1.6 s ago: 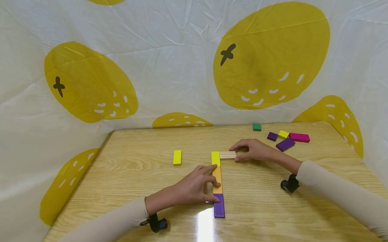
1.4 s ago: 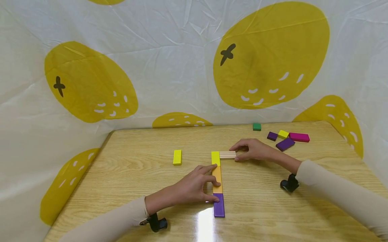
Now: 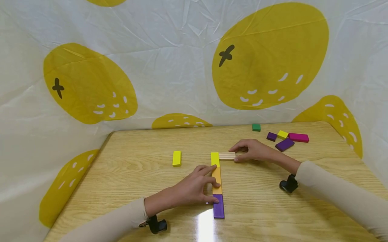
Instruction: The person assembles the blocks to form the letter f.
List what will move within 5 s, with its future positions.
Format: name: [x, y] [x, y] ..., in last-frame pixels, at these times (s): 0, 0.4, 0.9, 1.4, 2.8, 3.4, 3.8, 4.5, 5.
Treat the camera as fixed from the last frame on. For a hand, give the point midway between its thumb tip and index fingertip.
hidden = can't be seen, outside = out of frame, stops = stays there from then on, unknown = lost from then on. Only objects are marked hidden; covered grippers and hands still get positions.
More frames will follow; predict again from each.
yellow rectangular block: [176, 158] [176, 158] [176, 158] [176, 158] [176, 158] [177, 158] [178, 157] [182, 154] [184, 154]
left hand: [223, 197] [223, 197] [209, 176] [189, 161] [178, 153] [180, 157] [182, 159] [186, 155] [185, 153]

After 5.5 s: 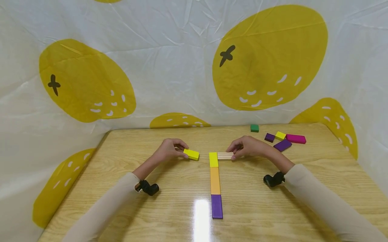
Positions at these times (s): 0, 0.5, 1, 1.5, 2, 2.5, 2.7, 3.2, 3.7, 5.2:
yellow rectangular block: [191, 154] [197, 154] [201, 155] stops
left hand: [192, 154] [199, 155] [203, 156] stops

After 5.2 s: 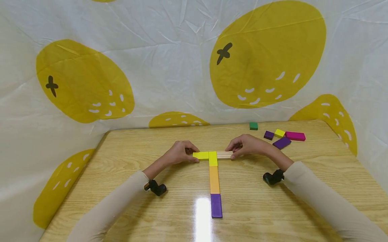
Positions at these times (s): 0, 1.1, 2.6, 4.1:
left hand: [202, 158] [202, 157] [220, 194] [220, 198]
right hand: [234, 155] [233, 155] [245, 146] [287, 145]

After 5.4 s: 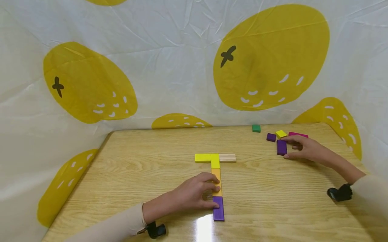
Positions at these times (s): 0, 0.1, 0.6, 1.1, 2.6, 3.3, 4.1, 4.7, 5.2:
dark purple rectangular block: [282, 147] [282, 147] [270, 145] [254, 143] [218, 144] [215, 144] stops
right hand: [288, 149] [288, 149] [277, 146] [260, 143] [223, 144] [219, 142] stops

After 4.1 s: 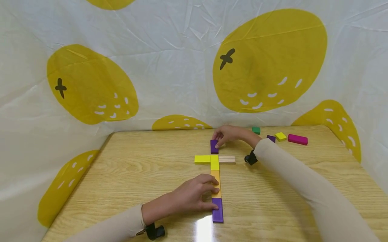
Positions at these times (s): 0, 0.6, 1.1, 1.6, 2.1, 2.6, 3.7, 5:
right hand: [219, 144] [219, 144] [218, 144] [218, 144] [218, 144] [218, 145] [218, 142] [280, 129]

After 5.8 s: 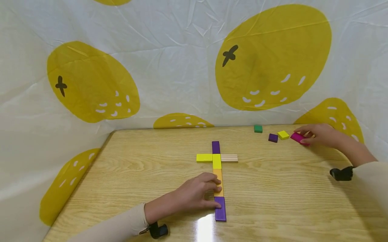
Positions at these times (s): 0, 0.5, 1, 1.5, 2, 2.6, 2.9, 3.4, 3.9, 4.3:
magenta rectangular block: [299, 138] [301, 141] [298, 140] [297, 140] [285, 133] [253, 131] [240, 128] [229, 129] [219, 131] [217, 133]
right hand: [303, 138] [304, 143] [303, 142] [303, 142] [290, 135] [258, 132] [245, 129] [232, 130] [223, 131] [221, 131]

